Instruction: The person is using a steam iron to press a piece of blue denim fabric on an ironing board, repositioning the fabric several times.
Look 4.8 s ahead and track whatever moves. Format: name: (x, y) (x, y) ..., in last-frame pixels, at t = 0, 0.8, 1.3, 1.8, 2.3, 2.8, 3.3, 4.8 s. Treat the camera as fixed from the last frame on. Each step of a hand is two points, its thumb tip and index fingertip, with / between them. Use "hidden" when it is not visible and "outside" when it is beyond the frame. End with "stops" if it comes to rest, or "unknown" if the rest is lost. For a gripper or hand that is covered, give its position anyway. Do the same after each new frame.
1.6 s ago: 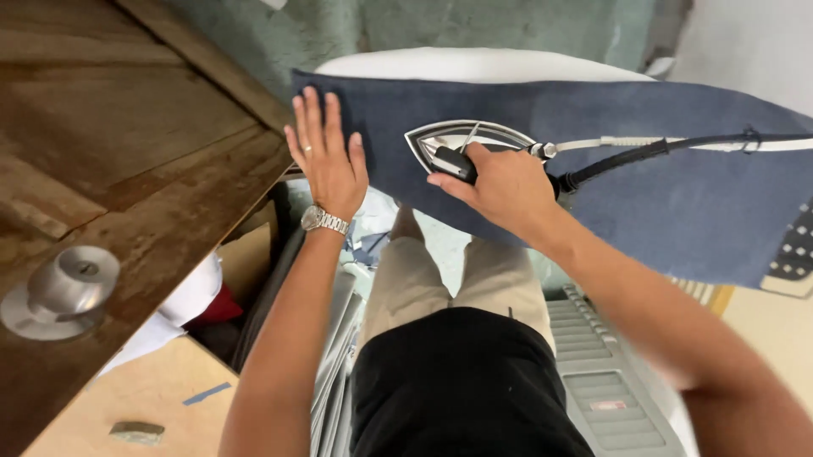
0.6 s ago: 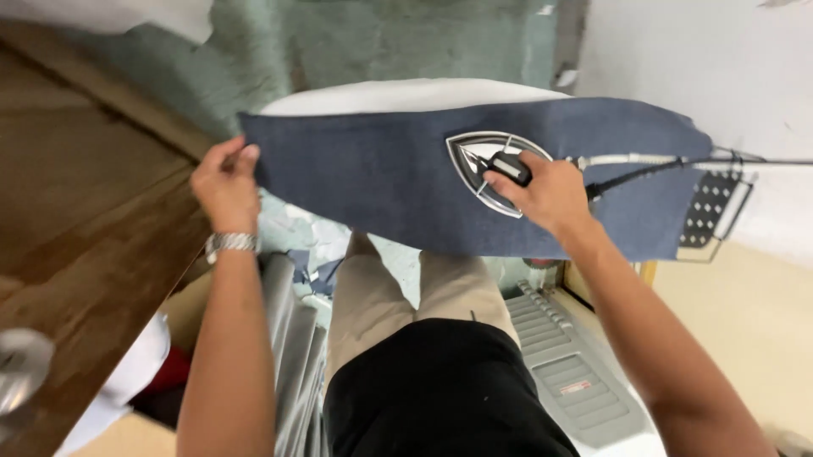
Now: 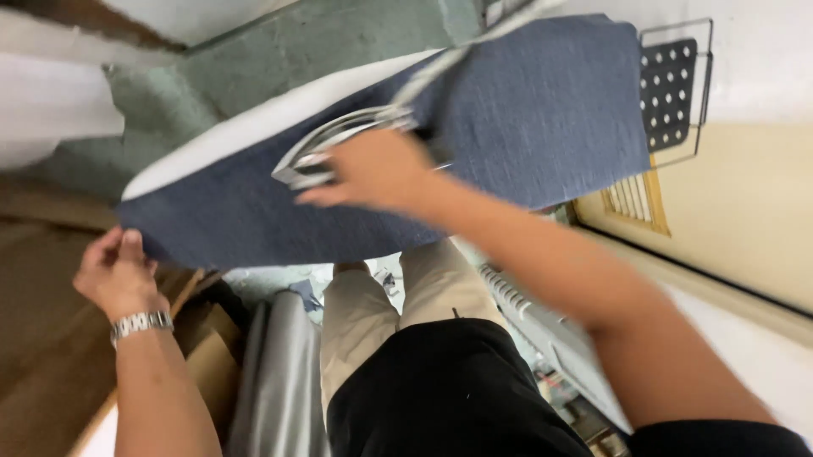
steam iron: (349, 150) (493, 119) (479, 93) (364, 185) (322, 219) (545, 119) (671, 107) hidden
blue denim fabric: (426, 146) (391, 160) (391, 160) (391, 160) (409, 148) (405, 159) stops
left hand: (133, 231)/(124, 226) (205, 220)/(145, 218) (211, 218)/(150, 215) (160, 237)/(126, 222) (172, 225)/(140, 218) (298, 208)/(247, 180) (295, 226)/(236, 211) (191, 172)/(154, 168)
right hand: (300, 199)/(363, 181) (474, 174)/(506, 144) (459, 93)/(492, 60) (342, 228)/(390, 213) (287, 264)/(333, 238) (551, 78)/(573, 111) (686, 57)/(696, 91) unknown

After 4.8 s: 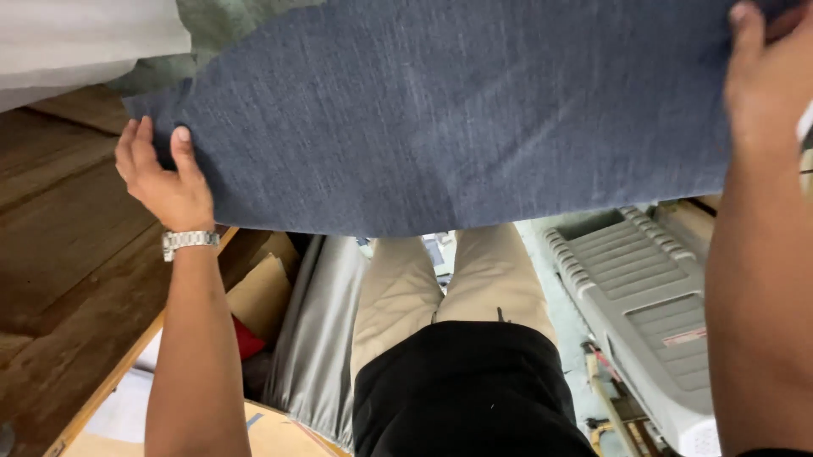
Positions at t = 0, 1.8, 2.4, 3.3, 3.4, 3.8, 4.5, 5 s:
steam iron: hidden outside (546, 77) (361, 181) (307, 161) (288, 241) (379, 224) (423, 113)
blue denim fabric: (451, 114) (443, 95) stops
left hand: (177, 129)/(147, 120) (257, 178)/(203, 156) (248, 162)/(194, 134) (174, 151)/(140, 137) (165, 152)/(128, 139) (154, 161)/(158, 131) (161, 150)/(149, 139) (166, 146)/(108, 128)

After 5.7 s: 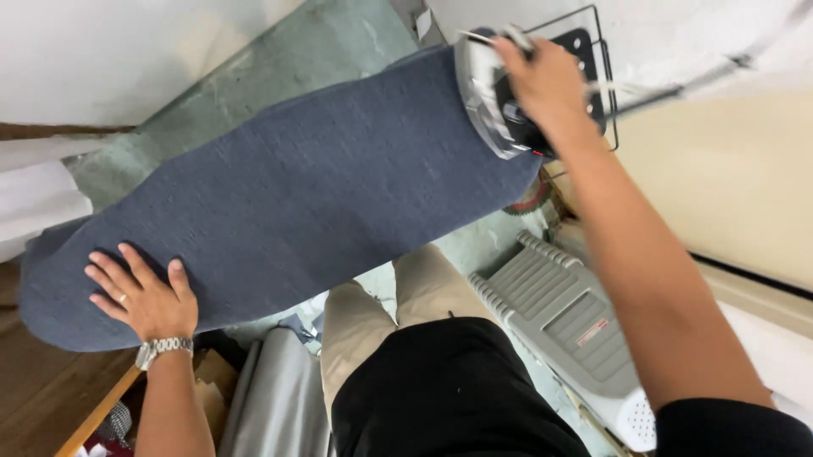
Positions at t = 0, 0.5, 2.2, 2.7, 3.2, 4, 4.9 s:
steam iron: (498, 96) (561, 109) hidden hidden (610, 153) (193, 209) (212, 242)
blue denim fabric: (305, 197) (305, 197) (351, 181) (364, 162) stops
left hand: (174, 261)/(117, 246) (219, 300)/(172, 286) (206, 232)/(156, 216) (229, 248)/(179, 240) (235, 248)/(183, 232) (124, 215)/(87, 193) (119, 217)/(117, 197)
right hand: (499, 38)/(525, 66) (568, 52)/(588, 81) (377, 175)/(381, 117) unknown

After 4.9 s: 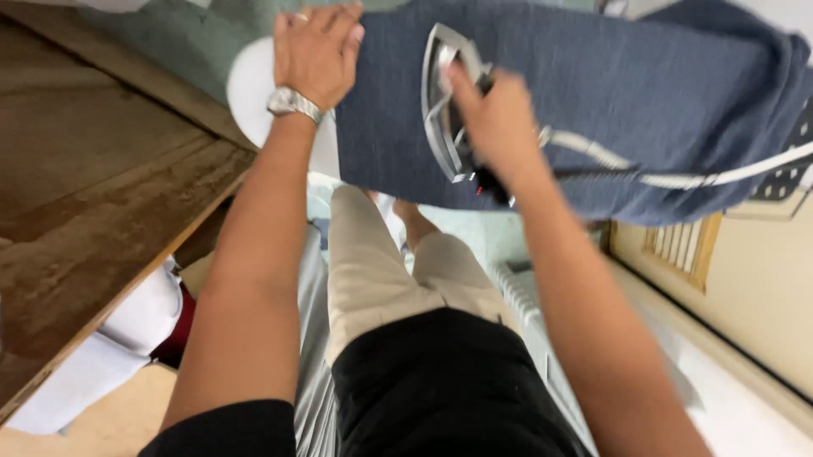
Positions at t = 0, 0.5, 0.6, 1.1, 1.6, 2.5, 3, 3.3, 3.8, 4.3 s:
steam iron: (462, 112) (452, 174) (459, 128) (390, 164) (357, 154) (492, 156) (454, 198) (485, 117) (436, 183) (506, 100)
blue denim fabric: (559, 108) (559, 108) (559, 108) (553, 109) (612, 39) stops
left hand: (359, 30)/(361, 6) (354, 41)/(353, 13) (349, 36)/outside outside outside (355, 114)/(371, 59) (334, 97)/(338, 38) (333, 97)/(333, 41) (327, 102)/(316, 47) (319, 101)/(308, 45)
right hand: (447, 69)/(465, 105) (451, 146)/(463, 176) (466, 75)/(487, 119) (347, 135)/(380, 159) (315, 126)/(348, 152) (538, 103)/(543, 160) (454, 168)/(472, 197) (516, 47)/(526, 91) (407, 172)/(441, 188) (511, 76)/(535, 132)

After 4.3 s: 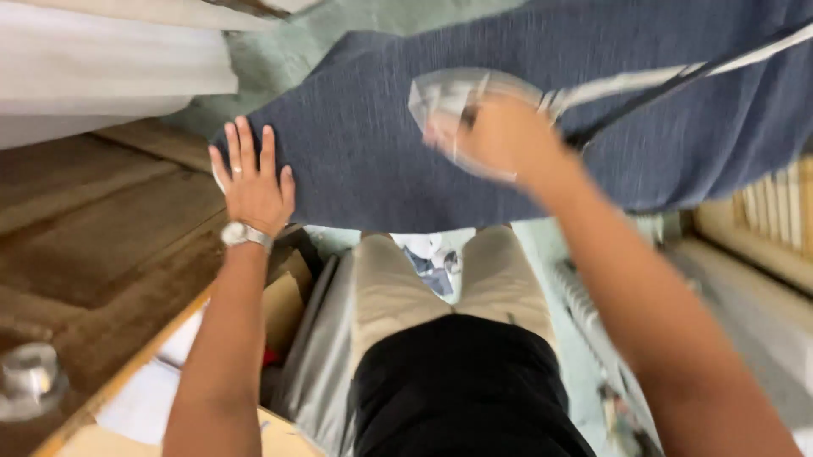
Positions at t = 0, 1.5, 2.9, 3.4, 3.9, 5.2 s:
steam iron: (476, 117) outside outside hidden hidden (528, 93)
blue denim fabric: (508, 121) (552, 110) (487, 111) (486, 118) stops
left hand: (289, 168)/(269, 127) (507, 161)/(499, 113) (330, 158)/(298, 122) (411, 156)/(382, 118) (387, 159)/(354, 126) (336, 140)/(304, 103)
right hand: (426, 114)/(470, 156) (711, 87)/(732, 66) (610, 101)/(654, 46) unknown

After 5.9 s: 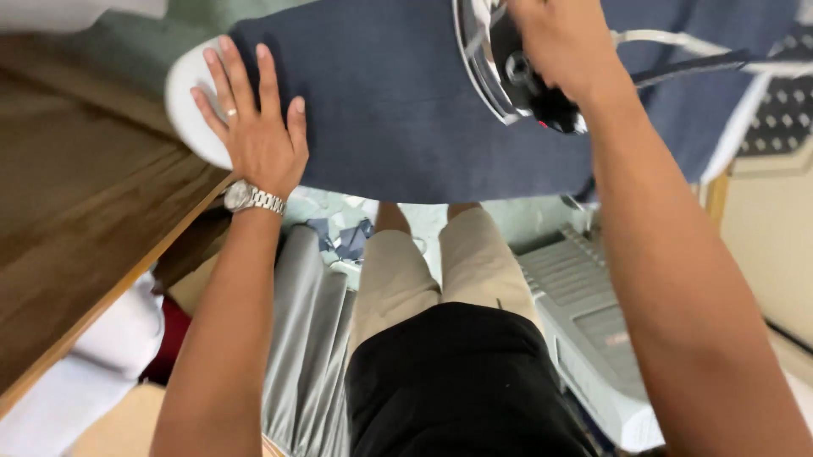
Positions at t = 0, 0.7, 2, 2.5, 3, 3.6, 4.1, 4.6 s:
steam iron: (514, 63) (377, 174) (290, 109) (361, 200) (444, 79) (497, 106) (504, 182) (534, 109)
left hand: (299, 97)/(260, 47) (266, 94)/(208, 62) (226, 99)/(210, 55) (255, 95)/(197, 62) (283, 117)/(200, 76) (276, 126)/(190, 85) (269, 112)/(175, 62) (261, 104)/(172, 58)
right hand: (491, 10)/(525, 48) (368, 202)/(404, 175) (294, 97)/(353, 93) (353, 226)/(398, 200) (422, 69)/(484, 89) (468, 88)/(517, 90) (480, 163)/(507, 179) (524, 82)/(542, 111)

